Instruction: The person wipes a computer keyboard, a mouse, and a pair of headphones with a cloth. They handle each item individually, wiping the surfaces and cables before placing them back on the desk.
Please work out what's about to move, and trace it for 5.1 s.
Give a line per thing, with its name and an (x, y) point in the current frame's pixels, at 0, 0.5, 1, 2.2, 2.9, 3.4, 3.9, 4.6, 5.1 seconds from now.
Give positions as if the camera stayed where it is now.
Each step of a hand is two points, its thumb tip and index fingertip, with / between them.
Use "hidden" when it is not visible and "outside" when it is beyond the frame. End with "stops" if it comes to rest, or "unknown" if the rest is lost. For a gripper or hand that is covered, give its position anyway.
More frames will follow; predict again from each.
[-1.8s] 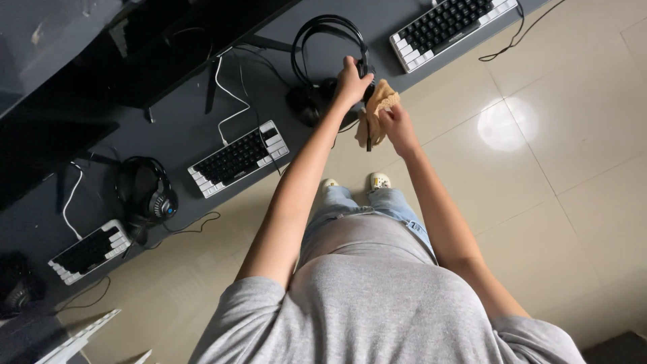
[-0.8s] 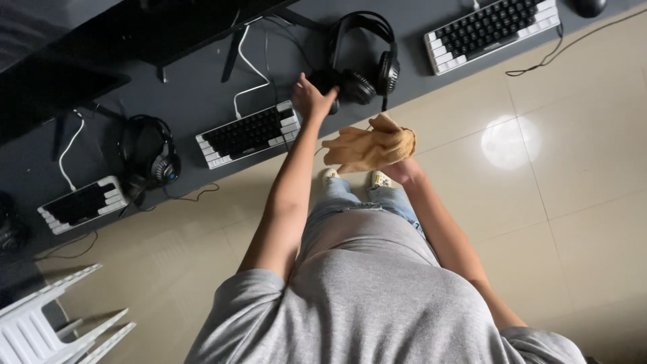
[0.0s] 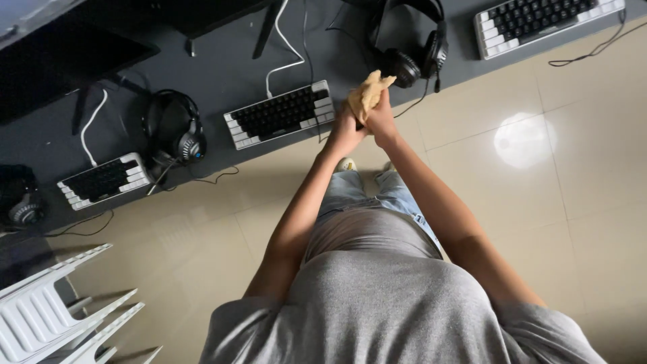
tan cleaning cloth: (368, 95) (379, 82) (369, 96) (359, 93) (317, 47) (318, 53) (329, 106) (335, 144) (303, 157)
black wired mouse: (357, 117) (356, 109) (348, 106) (318, 135) (291, 96) (297, 99) (309, 136) (267, 112) (202, 299)
left hand: (373, 127)/(358, 101) (362, 103)/(356, 96) (335, 93)/(349, 86) (348, 112)/(348, 106) (324, 97)/(331, 100) (305, 105)/(318, 107) (318, 121)/(317, 121) (314, 91)/(295, 85) (285, 122)/(280, 117)
right hand: (358, 102)/(370, 79) (377, 78)/(370, 75) (353, 107)/(373, 87) (358, 83)/(350, 81) (322, 19)/(314, 13) (324, 35)/(319, 38) (330, 120)/(332, 102) (342, 143)/(335, 133) (309, 163)/(299, 142)

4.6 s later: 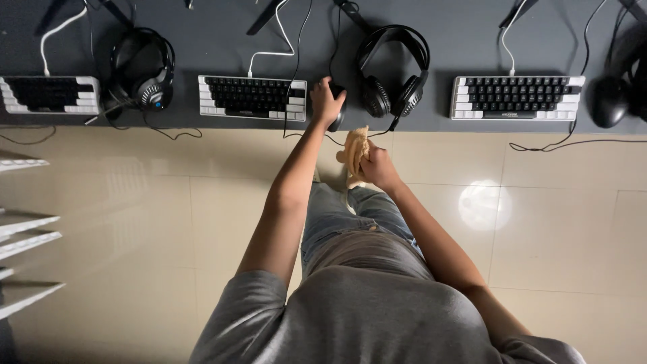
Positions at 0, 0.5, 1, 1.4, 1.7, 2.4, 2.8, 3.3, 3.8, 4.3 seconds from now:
tan cleaning cloth: (354, 154) (323, 156) (249, 206) (219, 221) (197, 225) (136, 187) (165, 181) (225, 158) (250, 132) (273, 73)
black wired mouse: (335, 106) (229, 292) (229, 292) (229, 292) (229, 292) (229, 292) (229, 292) hidden hidden hidden
left hand: (345, 92)/(329, 77) (312, 111)/(308, 103) (221, 215)/(221, 217) (160, 247)/(162, 242) (152, 237)/(154, 232) (87, 199)/(89, 193) (142, 175)/(147, 165) (209, 115)/(206, 108) (247, 92)/(248, 89) (228, 120)/(228, 123)
right hand: (361, 155)/(358, 143) (330, 165)/(324, 139) (251, 181)/(249, 189) (240, 187)/(233, 191) (209, 219)/(205, 214) (192, 186)/(201, 176) (171, 152)/(149, 166) (247, 147)/(223, 135) (273, 124)/(252, 108) (282, 37)/(276, 35)

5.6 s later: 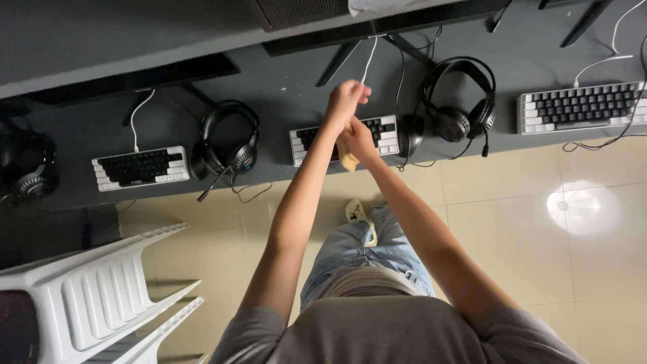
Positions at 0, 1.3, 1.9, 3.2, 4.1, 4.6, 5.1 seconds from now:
tan cleaning cloth: (347, 154) (356, 149) (336, 135) (342, 131) (342, 138) (351, 115) (343, 144)
black and white keyboard: (344, 141) (354, 142) (353, 158) (347, 153) (339, 153) stops
left hand: (363, 83)/(366, 89) (313, 171)/(301, 125) (349, 191)/(312, 138) (334, 190)/(295, 145) (327, 192)/(298, 147) (321, 194)/(287, 148) (325, 195)/(293, 149)
right hand: (341, 130)/(341, 120) (364, 147)/(358, 135) (324, 128)/(318, 101) (360, 144)/(346, 126) (345, 148)/(333, 125) (358, 111)/(374, 90) (337, 173)/(326, 147)

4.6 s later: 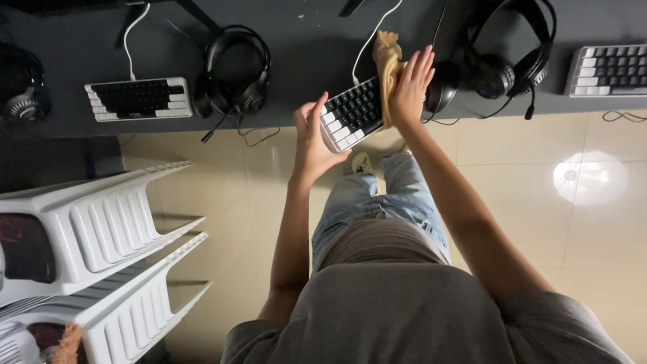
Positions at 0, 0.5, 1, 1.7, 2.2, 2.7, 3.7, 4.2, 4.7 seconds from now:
tan cleaning cloth: (388, 76) (379, 102) (388, 90) (386, 89) (376, 87) (403, 93) (375, 88) (373, 93) (361, 92)
black and white keyboard: (371, 106) (375, 111) (370, 111) (358, 107) (353, 108) (346, 103) (370, 97) (349, 96) (338, 101)
left hand: (349, 151)/(324, 95) (353, 153)/(330, 97) (347, 151)/(326, 97) (347, 139)/(313, 88) (329, 117)/(325, 105) (298, 127)/(302, 114) (392, 126)/(366, 75) (353, 129)/(314, 67) (356, 131)/(312, 69)
right hand: (396, 71)/(417, 50) (368, 133)/(360, 103) (387, 74)/(389, 67) (382, 72)/(382, 66) (359, 78)/(359, 74) (423, 72)/(403, 73) (390, 110)/(380, 110) (354, 114)/(350, 65) (336, 89)/(340, 62)

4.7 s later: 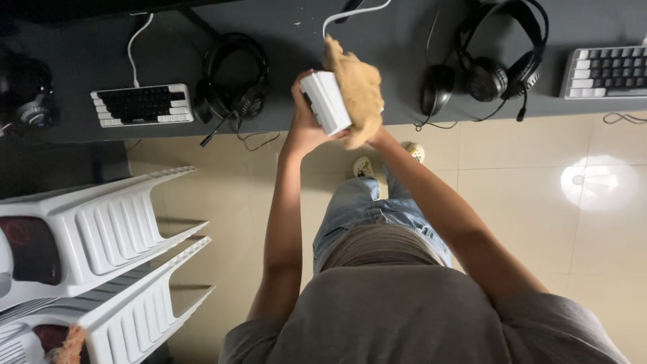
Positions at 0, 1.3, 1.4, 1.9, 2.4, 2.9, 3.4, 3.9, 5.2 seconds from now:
tan cleaning cloth: (358, 93) (399, 103) (403, 106) (437, 137) (461, 162) (458, 105) (407, 63) (363, 21) (355, 126)
black and white keyboard: (335, 101) (361, 87) (385, 92) (398, 101) (392, 103) (367, 71) stops
black headphone cable: (439, 126) (439, 126) (439, 126) (439, 126) (439, 126) (428, 94) (414, 55) (367, 51) (354, 105)
left hand: (353, 132)/(308, 71) (377, 119)/(325, 58) (388, 126)/(355, 61) (389, 126)/(408, 63) (392, 124)/(411, 77) (426, 62)/(407, 49) (386, 69)/(380, 56) (371, 68)/(369, 72) (340, 122)/(345, 115)
right hand: (333, 90)/(336, 63) (383, 83)/(378, 91) (374, 105)/(376, 105) (437, 123)/(439, 111) (460, 149)/(464, 147) (466, 111)/(467, 86) (411, 53)/(404, 42) outside (363, 107)/(355, 108)

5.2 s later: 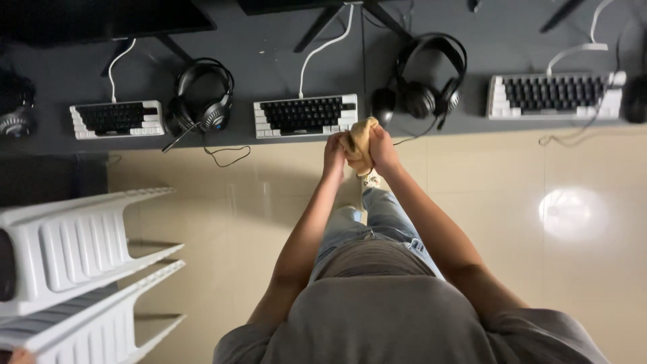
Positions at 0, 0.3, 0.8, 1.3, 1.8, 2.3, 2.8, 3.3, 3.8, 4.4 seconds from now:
tan cleaning cloth: (359, 145) (380, 166) (416, 189) (435, 225) (442, 211) (443, 196) (470, 167) (433, 165) (475, 170) (473, 170)
black headphone cable: (363, 126) (388, 146) (426, 161) (431, 177) (454, 186) (440, 175) (440, 166) (426, 179) (412, 183) (467, 155)
left hand: (342, 139)/(346, 133) (371, 143)/(380, 140) (422, 158)/(426, 155) (408, 141)/(412, 139) (453, 180)/(460, 188) (427, 136)/(436, 145) (426, 163)/(423, 165) (430, 182)/(432, 179) (434, 201)/(431, 206) (462, 194)/(463, 176)
right hand: (367, 126)/(359, 127) (389, 149)/(381, 148) (427, 173)/(421, 173) (443, 211)/(438, 207) (453, 204)/(451, 199) (450, 191)/(448, 187) (495, 180)/(484, 168) (448, 176)/(442, 164) (498, 163)/(485, 154) (487, 167)/(477, 160)

